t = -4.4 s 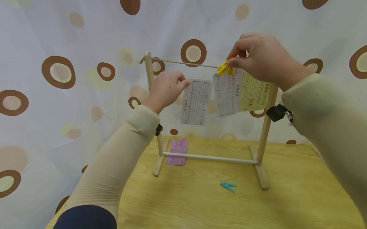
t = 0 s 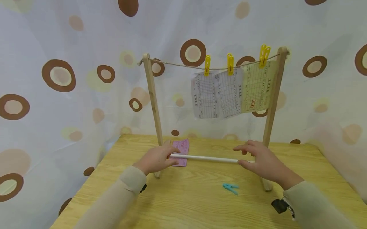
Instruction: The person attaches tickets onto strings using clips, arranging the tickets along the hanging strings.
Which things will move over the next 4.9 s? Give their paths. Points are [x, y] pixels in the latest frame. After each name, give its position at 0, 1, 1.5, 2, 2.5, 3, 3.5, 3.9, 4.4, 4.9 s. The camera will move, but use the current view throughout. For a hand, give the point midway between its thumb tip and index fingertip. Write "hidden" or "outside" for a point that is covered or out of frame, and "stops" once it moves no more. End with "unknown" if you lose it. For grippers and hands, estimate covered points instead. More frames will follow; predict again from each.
pink ticket: [181, 153] [181, 153] [183, 160] [193, 178] [195, 186] [196, 184] [196, 184] [196, 184] [194, 184] [195, 180]
blue clothespin: [230, 188] [230, 188] [230, 188] [230, 187] [231, 187] [230, 186] [230, 185] [233, 180] [233, 174] [233, 167]
left hand: [184, 156] [180, 164] [181, 171] [187, 184] [192, 191] [194, 171] [196, 167] [196, 169] [193, 170] [193, 164]
right hand: [236, 154] [235, 187] [235, 188] [237, 186] [238, 187] [236, 187] [237, 184] [239, 178] [238, 171] [238, 166]

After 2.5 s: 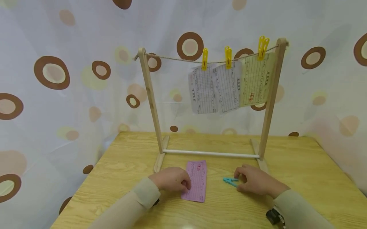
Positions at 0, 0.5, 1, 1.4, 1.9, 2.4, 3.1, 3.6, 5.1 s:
pink ticket: [195, 181] [196, 179] [196, 180] [196, 180] [193, 179] [195, 176] [192, 169] [190, 159] [168, 97]
blue clothespin: [231, 182] [230, 181] [230, 180] [232, 175] [232, 168] [232, 162] [230, 154] [226, 145] [183, 67]
left hand: [192, 187] [193, 166] [195, 162] [195, 164] [192, 166] [193, 160] [191, 152] [187, 146] [163, 88]
right hand: [237, 181] [235, 181] [236, 179] [238, 172] [237, 166] [237, 160] [234, 153] [231, 143] [195, 64]

